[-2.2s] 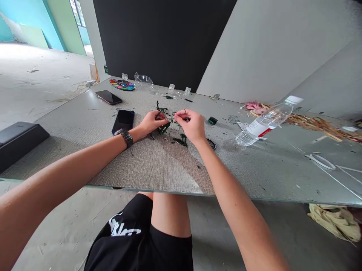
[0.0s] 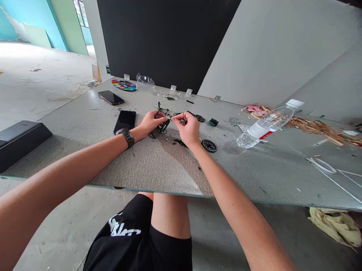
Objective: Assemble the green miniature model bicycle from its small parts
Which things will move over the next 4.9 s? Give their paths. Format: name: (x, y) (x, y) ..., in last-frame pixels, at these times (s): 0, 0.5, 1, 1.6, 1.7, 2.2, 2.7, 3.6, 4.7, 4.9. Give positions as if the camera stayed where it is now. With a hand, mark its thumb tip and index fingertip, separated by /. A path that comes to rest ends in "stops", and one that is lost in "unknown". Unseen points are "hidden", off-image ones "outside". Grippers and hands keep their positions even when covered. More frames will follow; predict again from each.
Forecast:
right hand: (173, 117)/(174, 120) (172, 121)/(171, 120) (173, 122)/(169, 122) (175, 122)/(170, 123) (175, 123)/(170, 123) (176, 121)/(172, 122) (176, 123)/(172, 124) (179, 130)/(175, 130) (171, 123)/(171, 123) (171, 123)/(170, 123)

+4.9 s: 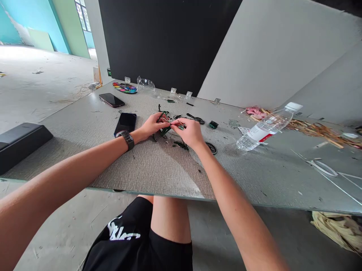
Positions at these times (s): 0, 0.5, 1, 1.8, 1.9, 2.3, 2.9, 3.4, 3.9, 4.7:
right hand: (172, 126)/(170, 126) (182, 124)/(181, 126) (179, 130)/(176, 132) (178, 137)/(176, 136) (179, 136)/(176, 136) (179, 137)/(177, 137) (178, 136)/(175, 137) (178, 136)/(175, 136) (178, 136)/(175, 137) (174, 136)/(173, 136)

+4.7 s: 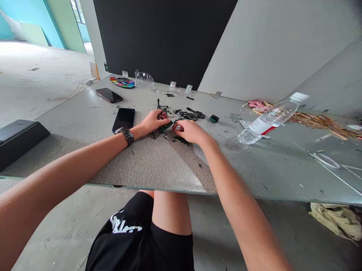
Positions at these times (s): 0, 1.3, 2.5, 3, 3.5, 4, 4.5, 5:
small dark screwdriver: (179, 128) (179, 128) (181, 126) (183, 126) (187, 125) (185, 126) (184, 128) (185, 129)
right hand: (174, 131)/(173, 131) (174, 132)/(173, 133) (177, 129)/(175, 130) (178, 128)/(176, 129) (184, 126)/(180, 127) (183, 130)/(178, 131) (182, 132)/(176, 133) (182, 133)/(177, 134)

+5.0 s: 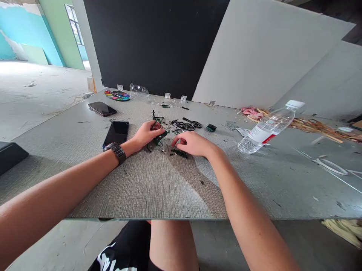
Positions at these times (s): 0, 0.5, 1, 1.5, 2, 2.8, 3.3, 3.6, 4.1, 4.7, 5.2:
small dark screwdriver: (182, 142) (180, 142) (180, 142) (184, 134) (179, 132) (177, 135) stops
right hand: (179, 146)/(173, 147) (177, 146)/(172, 147) (177, 145)/(172, 147) (175, 134)/(170, 136) (173, 131)/(168, 131) (173, 133)/(166, 133) (171, 135)/(166, 134) (171, 135)/(166, 135) (171, 136)/(166, 137) (169, 136)/(166, 137) (169, 134)/(167, 135)

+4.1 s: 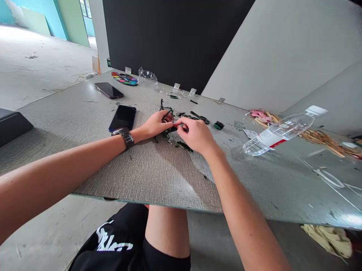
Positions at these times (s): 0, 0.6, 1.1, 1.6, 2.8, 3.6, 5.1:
small dark screwdriver: (184, 127) (184, 127) (186, 126) (195, 140) (184, 122) stops
right hand: (180, 127)/(175, 128) (178, 127)/(174, 128) (178, 125)/(175, 126) (182, 141)/(184, 146) (176, 129)/(179, 123) (172, 119)/(176, 124) (177, 123)/(177, 127)

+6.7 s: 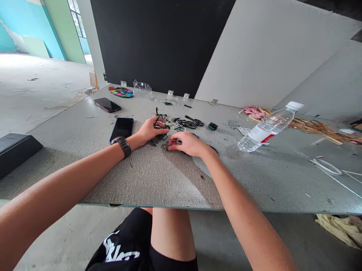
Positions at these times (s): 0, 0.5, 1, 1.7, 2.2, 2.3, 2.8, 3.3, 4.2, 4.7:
small dark screwdriver: (178, 142) (181, 135) (180, 130) (183, 130) stops
right hand: (169, 148)/(171, 147) (171, 135)/(168, 138) (174, 130)/(170, 133) (172, 130)/(173, 133) stops

